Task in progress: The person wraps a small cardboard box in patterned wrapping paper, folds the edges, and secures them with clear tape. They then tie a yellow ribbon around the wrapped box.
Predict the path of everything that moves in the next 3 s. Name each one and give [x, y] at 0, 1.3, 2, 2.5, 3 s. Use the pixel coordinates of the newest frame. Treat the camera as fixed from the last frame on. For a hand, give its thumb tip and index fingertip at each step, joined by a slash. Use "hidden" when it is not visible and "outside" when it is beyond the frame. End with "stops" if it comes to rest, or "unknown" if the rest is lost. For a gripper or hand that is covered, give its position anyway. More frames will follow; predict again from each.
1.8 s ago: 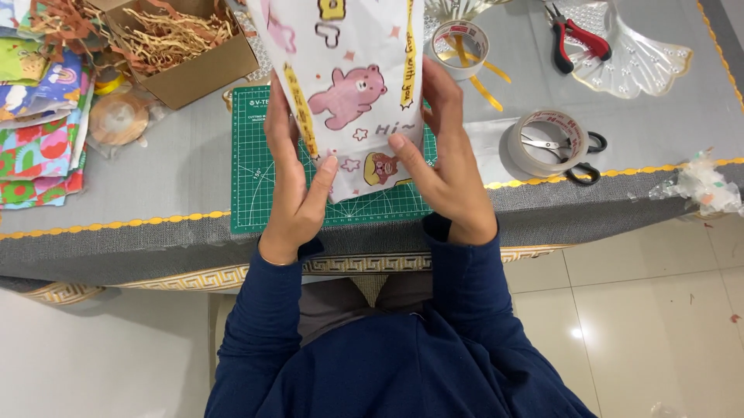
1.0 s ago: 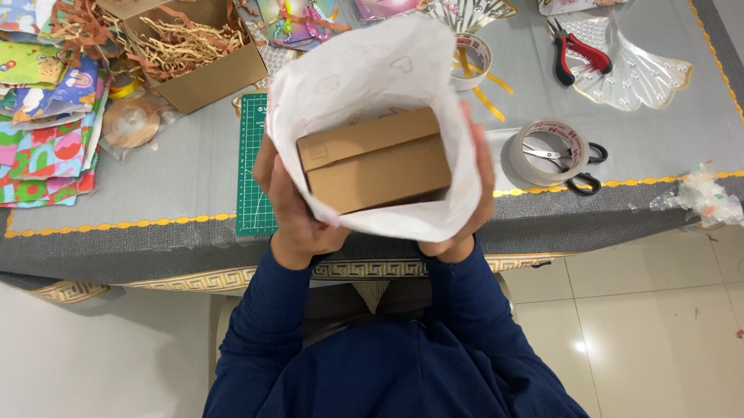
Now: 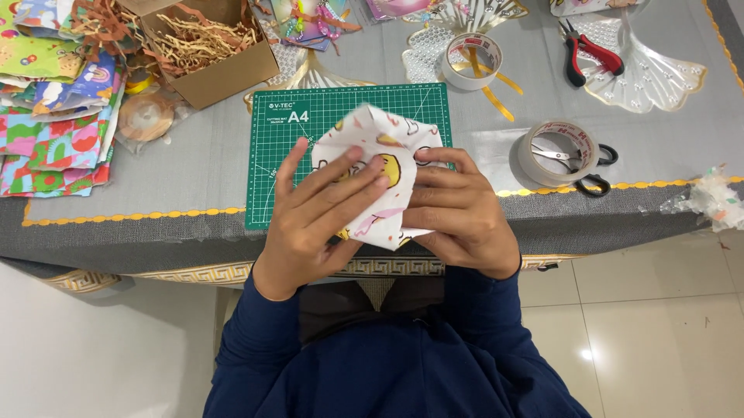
small box in bear-patterned wrapping paper: [378, 168] [374, 158] [362, 169] [370, 182] [377, 159]
left hand: [381, 226]/[388, 184] [376, 189]/[390, 169] [358, 189]/[348, 146] [348, 175]/[347, 151] [386, 194]/[395, 178]
right hand: [398, 230]/[393, 224] [400, 165]/[420, 163] [387, 126]/[403, 146] [382, 135]/[392, 150] [364, 141]/[355, 104]

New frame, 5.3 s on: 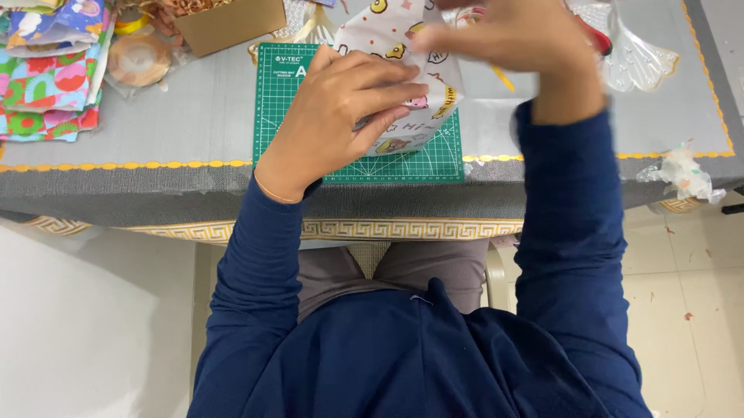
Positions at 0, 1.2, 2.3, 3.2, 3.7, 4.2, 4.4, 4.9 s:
small box in bear-patterned wrapping paper: [401, 79] [395, 106] [417, 92] [407, 100] stops
roll of clear tape: [546, 114] [546, 114] [559, 121] [511, 215] [501, 197] [494, 202] [491, 215] [488, 231]
left hand: [408, 106]/[425, 97] [397, 122]/[378, 83] [432, 116]/[411, 49] [490, 235]/[500, 193] [494, 228]/[495, 189] [491, 233]/[499, 197] [488, 241]/[494, 195] [483, 256]/[486, 197]
right hand: [396, 41]/[442, 24] [390, 120]/[380, 113] [538, 144]/[546, 138] [519, 240]/[506, 212] [516, 213]/[527, 179] [490, 227]/[488, 219] [486, 230]/[490, 230] [477, 252]/[491, 232]

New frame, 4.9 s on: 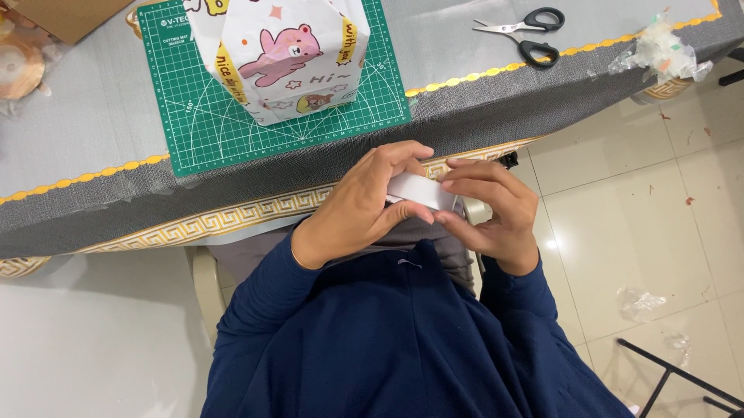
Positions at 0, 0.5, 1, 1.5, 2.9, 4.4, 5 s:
roll of clear tape: [423, 195] [426, 206] [426, 207] [414, 202] [411, 203] [416, 199] [425, 167]
left hand: [434, 217]/[427, 148] [440, 226]/[441, 156] [440, 224]/[441, 152] [432, 216]/[426, 141] [441, 217]/[441, 136] [434, 178]/[431, 125] [451, 151]/[446, 130]
right hand: [432, 211]/[442, 185] [430, 223]/[453, 201] [427, 225]/[454, 204] [443, 197]/[447, 176] [446, 182]/[448, 187] [473, 160]/[463, 171] [470, 129]/[466, 135]

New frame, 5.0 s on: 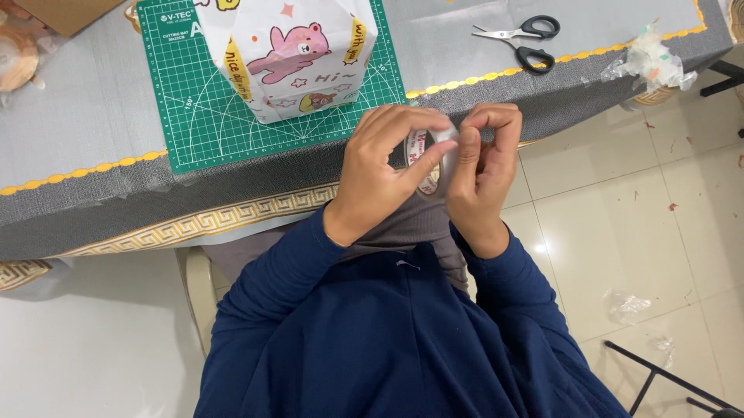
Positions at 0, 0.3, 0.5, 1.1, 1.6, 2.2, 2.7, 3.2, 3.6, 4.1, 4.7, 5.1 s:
small box in bear-patterned wrapping paper: [291, 52] [291, 52] [291, 52] [291, 52] [291, 52] [291, 52] [291, 52] [291, 52] [291, 52] [286, 24] [287, 58] [275, 62]
roll of clear tape: [431, 159] [441, 135] [449, 110] [433, 82] [433, 75] [432, 74] [434, 73] [435, 77] [438, 58] [454, 45] [460, 65] [460, 65]
black-handled scissors: [522, 39] [522, 39] [522, 39] [524, 48] [521, 79] [505, 68] [518, 51] [513, 34] [485, 78] stops
left hand: [453, 147]/[450, 125] [460, 106]/[452, 111] [478, 106]/[460, 89] [438, 96]/[451, 63] [438, 89]/[446, 55] [439, 91]/[449, 56] [439, 94]/[444, 18] [440, 99]/[443, 9] [429, 105]/[425, 52] [334, 79]/[307, 37] [297, 63]/[177, 15] [300, 70]/[137, 19]
right hand: [472, 125]/[467, 131] [541, 81]/[552, 55] [555, 60]/[543, 40] [539, 66]/[537, 41] [529, 108]/[533, 61] [521, 86]/[511, 57] [527, 80]/[527, 36] [520, 58]/[526, 32] [434, 95]/outside [431, 58]/outside [283, 3]/outside [292, 62]/[279, 60]

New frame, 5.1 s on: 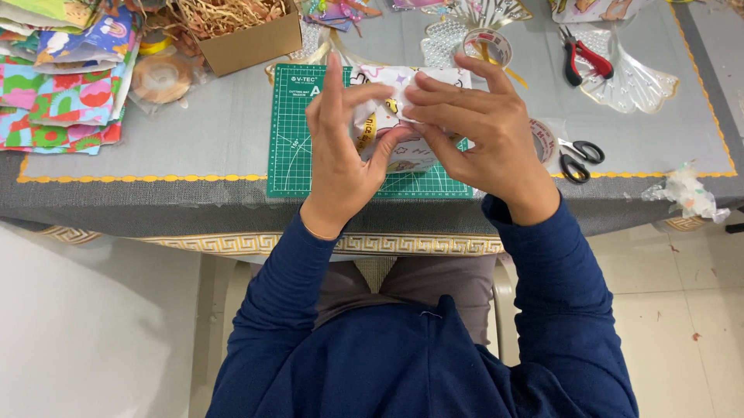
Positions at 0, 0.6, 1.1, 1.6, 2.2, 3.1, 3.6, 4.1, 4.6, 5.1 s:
small box in bear-patterned wrapping paper: [407, 114] [411, 113] [415, 115] [414, 113] [412, 113] [415, 117] [415, 116] [419, 117] [398, 137] [403, 129]
left hand: [409, 123]/[336, 68] [406, 128]/[374, 74] [408, 124]/[397, 80] [409, 125]/[391, 92] [404, 132]/[416, 142] [422, 143]/[406, 129] [417, 140]/[402, 121] [411, 153]/[364, 86] [402, 177]/[420, 173] [378, 176]/[329, 113]
right hand: [411, 117]/[406, 113] [440, 60]/[427, 64] [419, 35]/[411, 53] [492, 47]/[492, 58] [424, 118]/[433, 126] [423, 130]/[423, 119] [430, 131]/[427, 134] [425, 134]/[418, 134] [484, 179]/[469, 163] [456, 167]/[465, 125]

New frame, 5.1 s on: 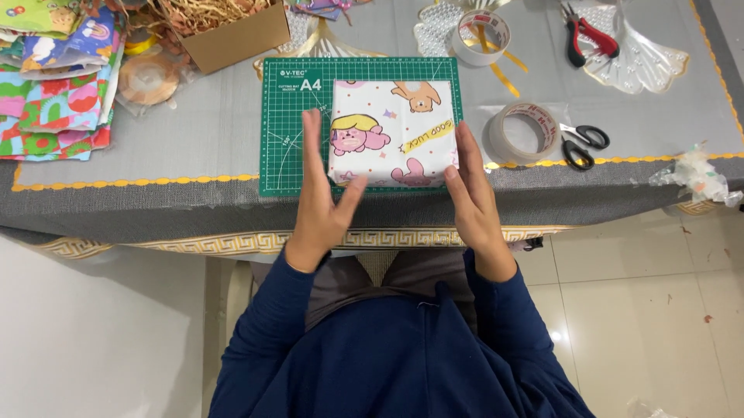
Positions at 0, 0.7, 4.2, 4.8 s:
small box in bear-patterned wrapping paper: [393, 131] [380, 100] [389, 91] [389, 91]
left hand: [370, 181]/[317, 117] [362, 149]/[317, 87] [155, 76]/[156, 72] [184, 48]/[153, 65]
right hand: [450, 167]/[459, 123] [427, 140]/[437, 104] [597, 134]/[588, 112] [570, 223]/[559, 202]

